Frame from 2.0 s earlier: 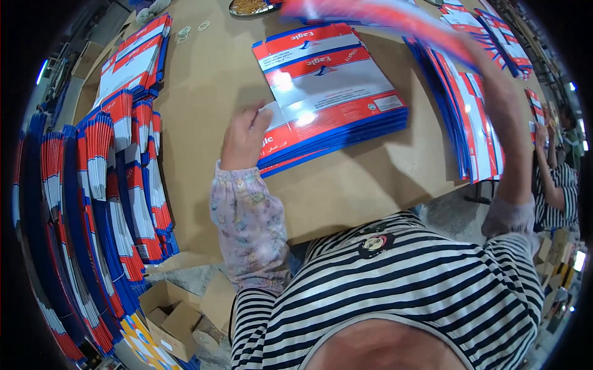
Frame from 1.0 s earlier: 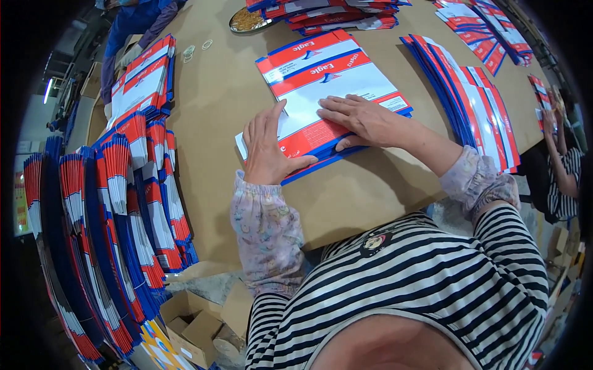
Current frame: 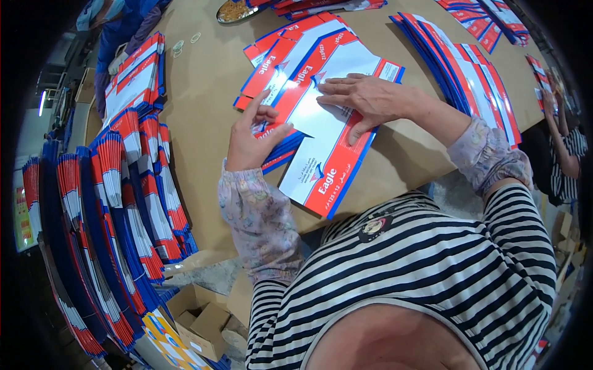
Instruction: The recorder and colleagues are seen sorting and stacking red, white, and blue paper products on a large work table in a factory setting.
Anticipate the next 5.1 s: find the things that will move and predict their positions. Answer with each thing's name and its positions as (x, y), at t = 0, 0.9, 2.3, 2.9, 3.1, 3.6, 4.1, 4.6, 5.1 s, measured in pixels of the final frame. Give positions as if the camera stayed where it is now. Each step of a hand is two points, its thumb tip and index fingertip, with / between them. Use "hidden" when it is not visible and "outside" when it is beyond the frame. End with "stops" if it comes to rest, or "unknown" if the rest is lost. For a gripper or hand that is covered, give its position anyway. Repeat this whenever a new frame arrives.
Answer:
red, white and blue flat Eagle carton: (326, 104) hidden (491, 89) (464, 76) (464, 76) (464, 76) hidden hidden hidden
red, white and blue flat Eagle carton: (283, 44) (283, 44) (283, 44) (283, 44) (312, 81) (335, 78) (482, 88) (472, 79) (472, 79)
left hand: (288, 128)/(267, 93) (277, 118)/(262, 103) (286, 122)/(268, 105) (274, 115)/(268, 106) (273, 115)/(266, 104) (262, 109)/(262, 108) (297, 149)/(260, 106) (304, 146)/(273, 92) (300, 147)/(274, 89)

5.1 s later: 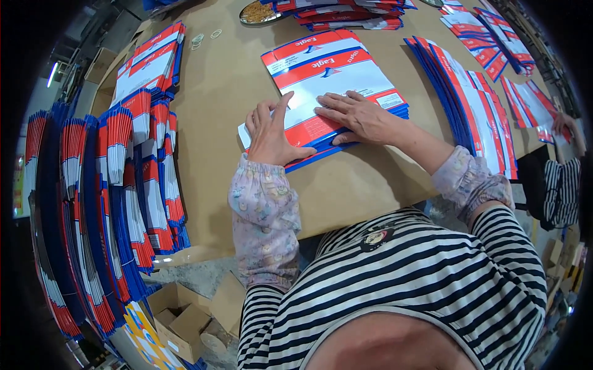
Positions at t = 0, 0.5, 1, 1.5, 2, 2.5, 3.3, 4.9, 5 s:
red, white and blue flat Eagle carton: (330, 89) (337, 84) (504, 102) (478, 111) (478, 111) (478, 111) hidden hidden hidden
red, white and blue flat Eagle carton: hidden hidden (333, 92) (333, 92) (334, 89) outside (472, 103) hidden hidden
red, white and blue flat Eagle carton: hidden hidden hidden hidden hidden (330, 90) (330, 90) (470, 99) (479, 105)
left hand: (308, 154)/(292, 94) (309, 138)/(287, 93) (297, 130)/(274, 111) (300, 134)/(276, 114) (296, 128)/(277, 114) (289, 132)/(264, 122) (305, 159)/(271, 112) (300, 131)/(275, 113) (301, 131)/(274, 113)
right hand: (335, 141)/(320, 109) (347, 119)/(328, 104) (481, 101)/(480, 90) (352, 143)/(336, 102) (328, 148)/(313, 118) (480, 55)/(467, 21) (340, 134)/(326, 98) (444, 97)/(448, 77) (411, 105)/(409, 72)

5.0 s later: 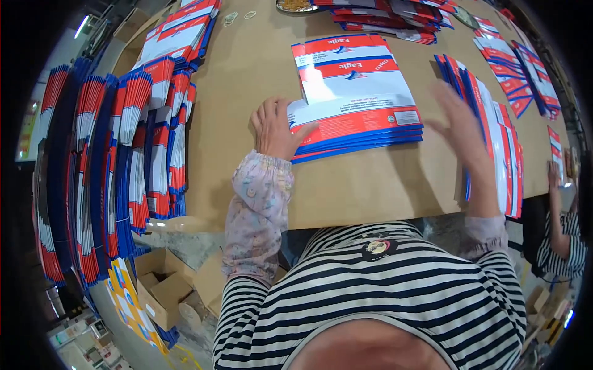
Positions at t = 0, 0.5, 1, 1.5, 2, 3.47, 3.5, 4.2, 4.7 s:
red, white and blue flat Eagle carton: (352, 92) (358, 96) (378, 75) (506, 151) (502, 144) hidden hidden hidden hidden
red, white and blue flat Eagle carton: hidden hidden (364, 91) (364, 91) (364, 91) (513, 156) (507, 147) (513, 153) (513, 153)
red, white and blue flat Eagle carton: hidden hidden hidden hidden hidden (361, 98) (361, 98) (355, 106) (442, 24)
left hand: (314, 125)/(291, 102) (300, 119)/(290, 106) (279, 106)/(283, 103) (324, 155)/(304, 102) (321, 152)/(308, 99) (318, 127)/(299, 105) (318, 126)/(300, 104) (296, 114)/(292, 112) (270, 111)/(268, 98)
right hand: (428, 123)/(434, 90) (343, 149)/(335, 114) (428, 106)/(403, 74) (490, 137)/(493, 133) (366, 138)/(360, 94) (514, 142)/(517, 134) (503, 143)/(507, 135) (334, 162)/(321, 124) (508, 125)/(508, 89)

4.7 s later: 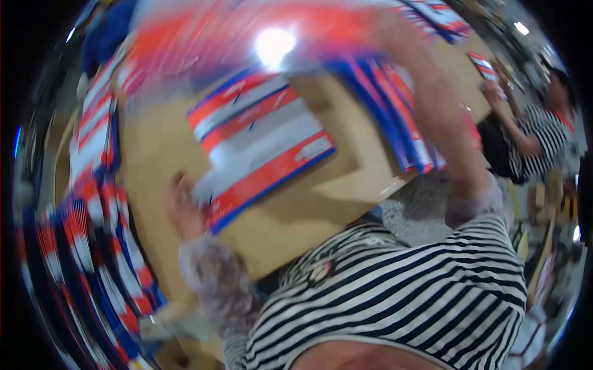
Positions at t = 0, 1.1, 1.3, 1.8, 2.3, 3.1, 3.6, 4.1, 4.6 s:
red, white and blue flat Eagle carton: (269, 37) (400, 103) (400, 103) (400, 103) hidden hidden hidden hidden hidden
red, white and blue flat Eagle carton: (261, 143) (261, 143) (254, 147) (326, 57) (413, 101) stops
left hand: (186, 191)/(180, 179) (248, 205)/(215, 175) (222, 184)/(209, 176) (173, 152)/(170, 139) (239, 218)/(206, 176) (236, 219)/(210, 176) stops
right hand: (393, 90)/(371, 54) (270, 197)/(248, 166) (269, 200)/(244, 177) (398, 78)/(380, 44) (357, 118)/(352, 91) (274, 188)/(254, 161) (271, 195)/(255, 166) stops

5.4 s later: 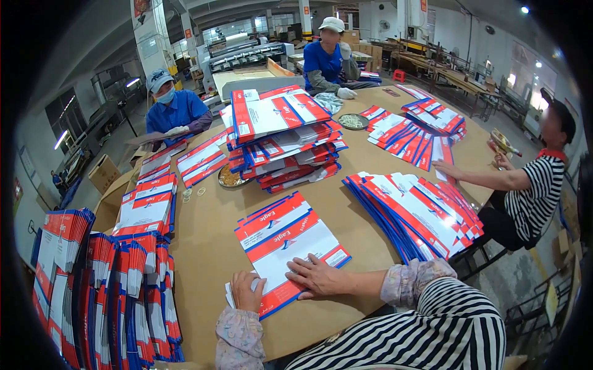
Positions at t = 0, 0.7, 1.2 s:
red, white and blue flat Eagle carton: (289, 254) (296, 218) (425, 213)
left hand: (264, 282)/(258, 280) (242, 263)/(240, 262) (279, 296)/(253, 274)
right hand: (300, 298)/(290, 273) (334, 245)/(310, 238) (414, 217)/(418, 207)

